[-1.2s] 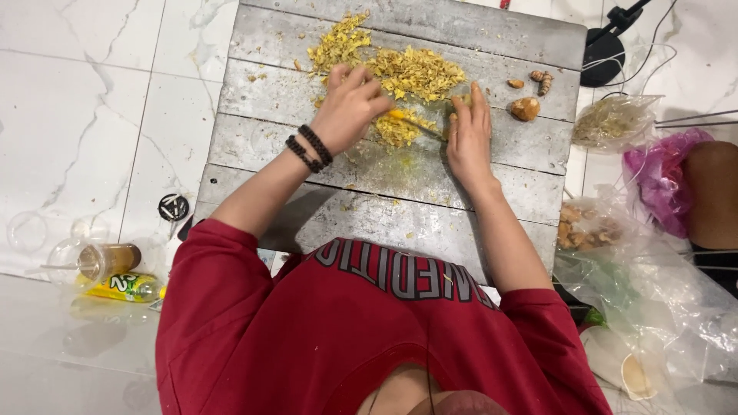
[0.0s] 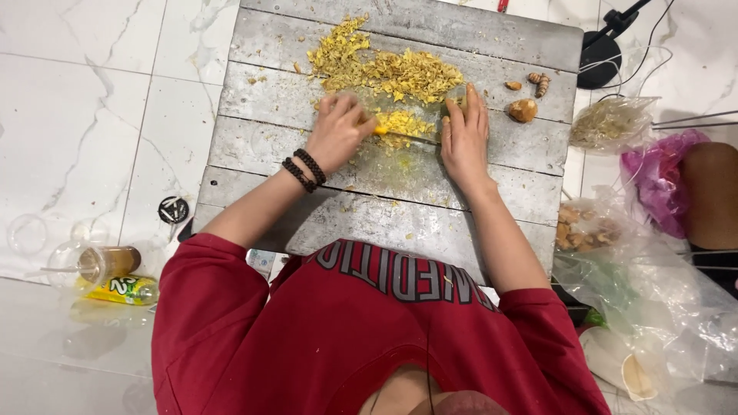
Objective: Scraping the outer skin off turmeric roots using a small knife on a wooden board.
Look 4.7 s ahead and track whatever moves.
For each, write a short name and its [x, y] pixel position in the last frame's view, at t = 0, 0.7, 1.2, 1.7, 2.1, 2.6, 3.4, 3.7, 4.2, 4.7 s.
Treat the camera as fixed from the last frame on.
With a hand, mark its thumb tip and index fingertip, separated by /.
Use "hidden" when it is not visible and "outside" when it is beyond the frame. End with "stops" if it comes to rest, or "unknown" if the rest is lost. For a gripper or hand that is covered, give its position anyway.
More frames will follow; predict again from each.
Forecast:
left hand: [366, 124]/[373, 122] [377, 133]/[386, 128] [377, 122]/[379, 119] [378, 120]/[379, 120] [382, 112]/[387, 110] [379, 111]/[385, 107] [368, 128]/[375, 127] [371, 131]/[374, 131] [374, 138]/[377, 137] [374, 129]/[375, 127]

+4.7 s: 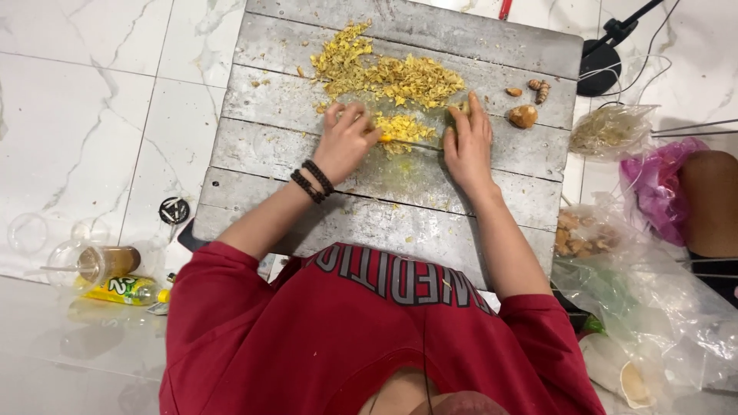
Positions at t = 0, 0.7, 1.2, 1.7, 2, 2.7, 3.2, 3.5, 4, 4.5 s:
small yellow-handled knife: [394, 138] [397, 132] [398, 130] [401, 124] [404, 120] [397, 130] [394, 136] [395, 136] [394, 129] [398, 126]
left hand: [377, 133]/[378, 131] [380, 122]/[382, 122] [376, 120]/[385, 117] [386, 115]/[391, 115] [388, 112]/[399, 105] [377, 120]/[384, 120] [378, 129]/[383, 125] [379, 129]/[386, 126] [380, 118]/[390, 116] [382, 114]/[395, 110]

